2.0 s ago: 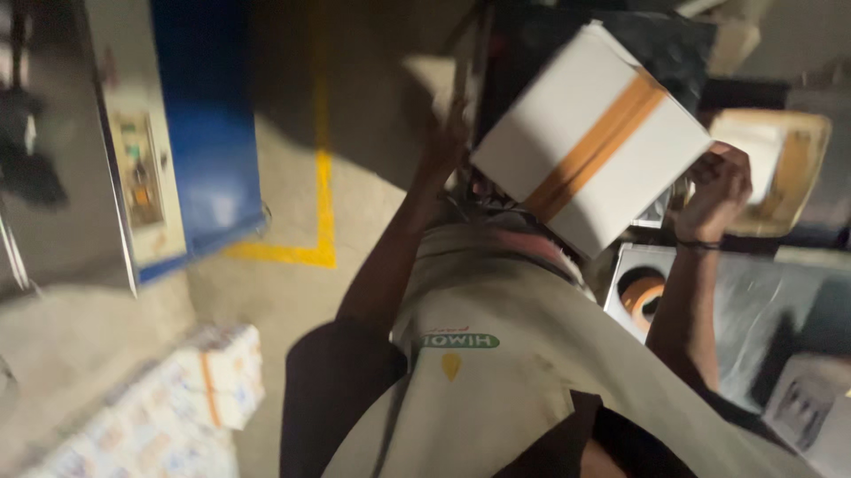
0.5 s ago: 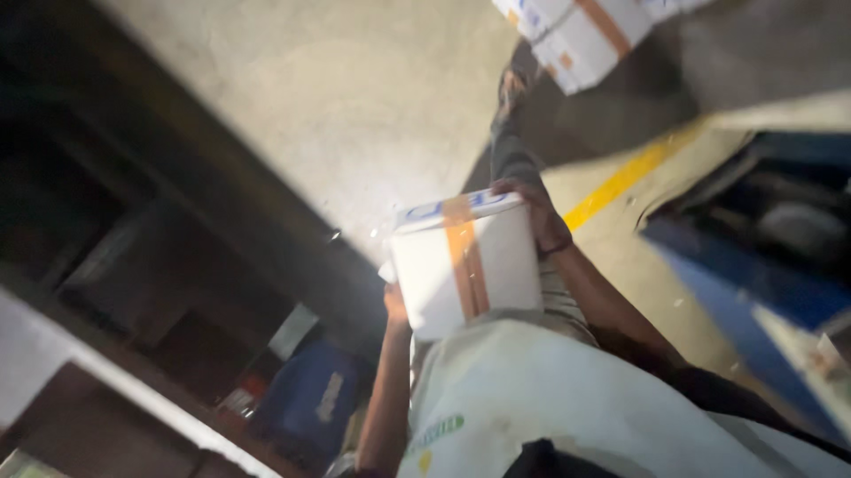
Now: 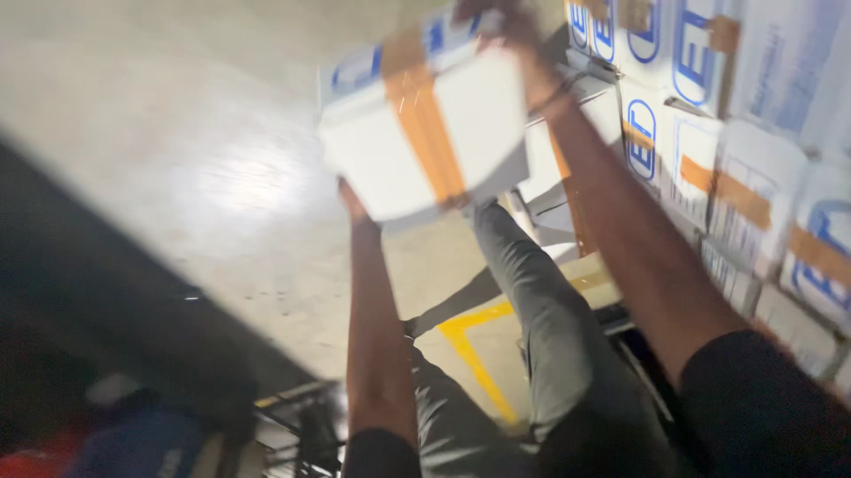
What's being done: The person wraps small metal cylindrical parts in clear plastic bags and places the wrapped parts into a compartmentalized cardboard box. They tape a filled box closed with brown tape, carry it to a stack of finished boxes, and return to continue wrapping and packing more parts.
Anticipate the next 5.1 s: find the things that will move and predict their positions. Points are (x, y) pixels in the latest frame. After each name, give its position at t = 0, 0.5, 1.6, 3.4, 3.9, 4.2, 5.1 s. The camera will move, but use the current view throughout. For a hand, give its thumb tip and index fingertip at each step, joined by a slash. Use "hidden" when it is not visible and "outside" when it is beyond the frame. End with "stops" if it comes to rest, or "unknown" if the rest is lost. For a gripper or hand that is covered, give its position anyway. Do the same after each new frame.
white taped carton: (425, 122) (506, 81) hidden hidden hidden hidden hidden
bundle of plastic bags: hidden hidden (355, 473) outside outside outside outside
left hand: (338, 125)/(357, 105) (505, 119)/(484, 103) (356, 466)/(344, 464) outside outside outside outside
right hand: (458, 18)/outside (485, 87)/(499, 74) (199, 334)/(189, 322) outside outside outside outside

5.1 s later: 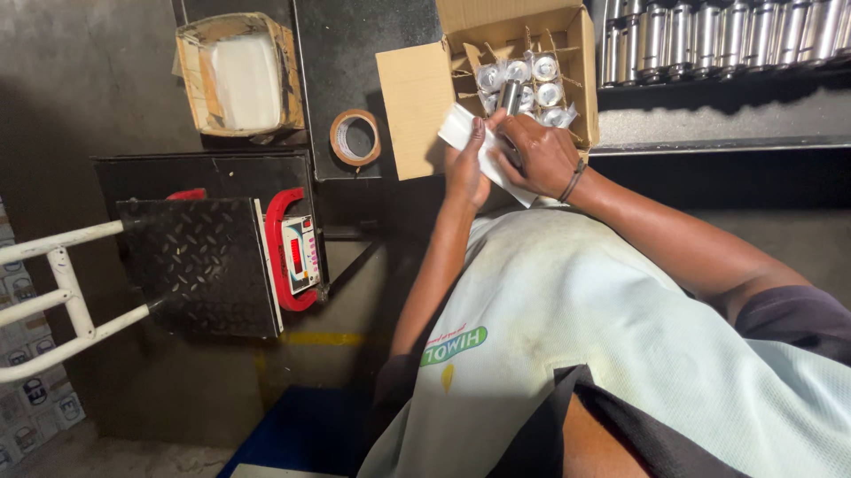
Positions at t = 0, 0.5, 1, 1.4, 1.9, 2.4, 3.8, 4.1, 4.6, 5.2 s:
brown cardboard box with dividers: (519, 88) (519, 88) (519, 88) (519, 88) (519, 88) (519, 88) (519, 88) (516, 100) (519, 101) (519, 106)
bundle of plastic bags: (481, 150) (486, 162) (453, 140) (452, 163) (451, 185) (472, 184) (476, 171) (444, 165) (456, 151) (448, 163)
metal cylindrical part: (509, 97) (509, 97) (531, 99) (541, 113) (576, 139) (514, 152) (497, 153) stops
single clear plastic bag: hidden (525, 169) (486, 132) (505, 115) (558, 131) (498, 148) stops
left hand: (477, 122)/(488, 109) (512, 134)/(503, 136) (469, 134)/(459, 138) (522, 125)/(517, 115) (467, 149)/(459, 139) (489, 163)/(475, 132) (492, 153)/(477, 131) (482, 152)/(475, 139) (482, 144)/(472, 136) (480, 148)/(472, 143)
right hand: (504, 140)/(508, 125) (518, 140)/(508, 100) (547, 114)/(558, 86) (554, 127)/(548, 103) (562, 156)/(576, 132) (516, 167)/(518, 145) (534, 137)/(537, 126) (615, 90)/(615, 75) (577, 73)/(583, 71) (585, 105)/(586, 100)

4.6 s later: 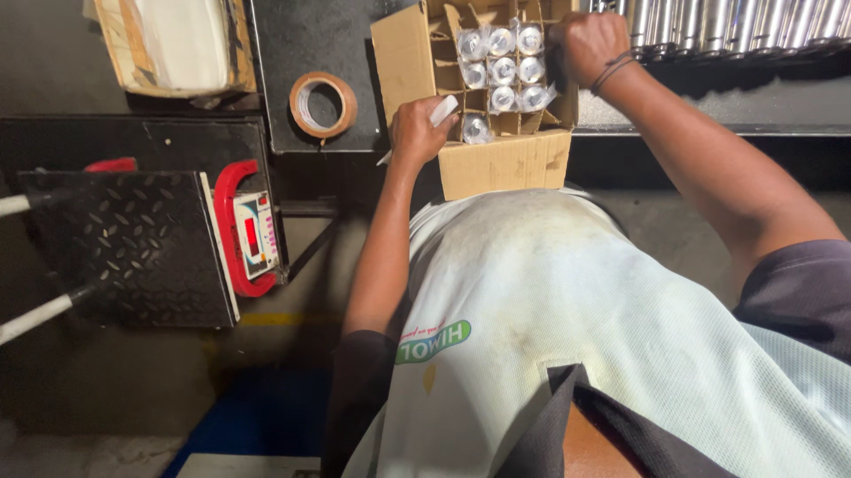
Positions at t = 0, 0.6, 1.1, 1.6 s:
bundle of plastic bags: (428, 123) (420, 137) (417, 135) (417, 153)
left hand: (456, 117)/(446, 109) (454, 122)/(445, 116) (450, 120)/(443, 114) (436, 125)/(433, 108)
right hand: (555, 46)/(560, 45) (560, 81)/(561, 76) (563, 99)/(567, 100) (555, 122)/(547, 109)

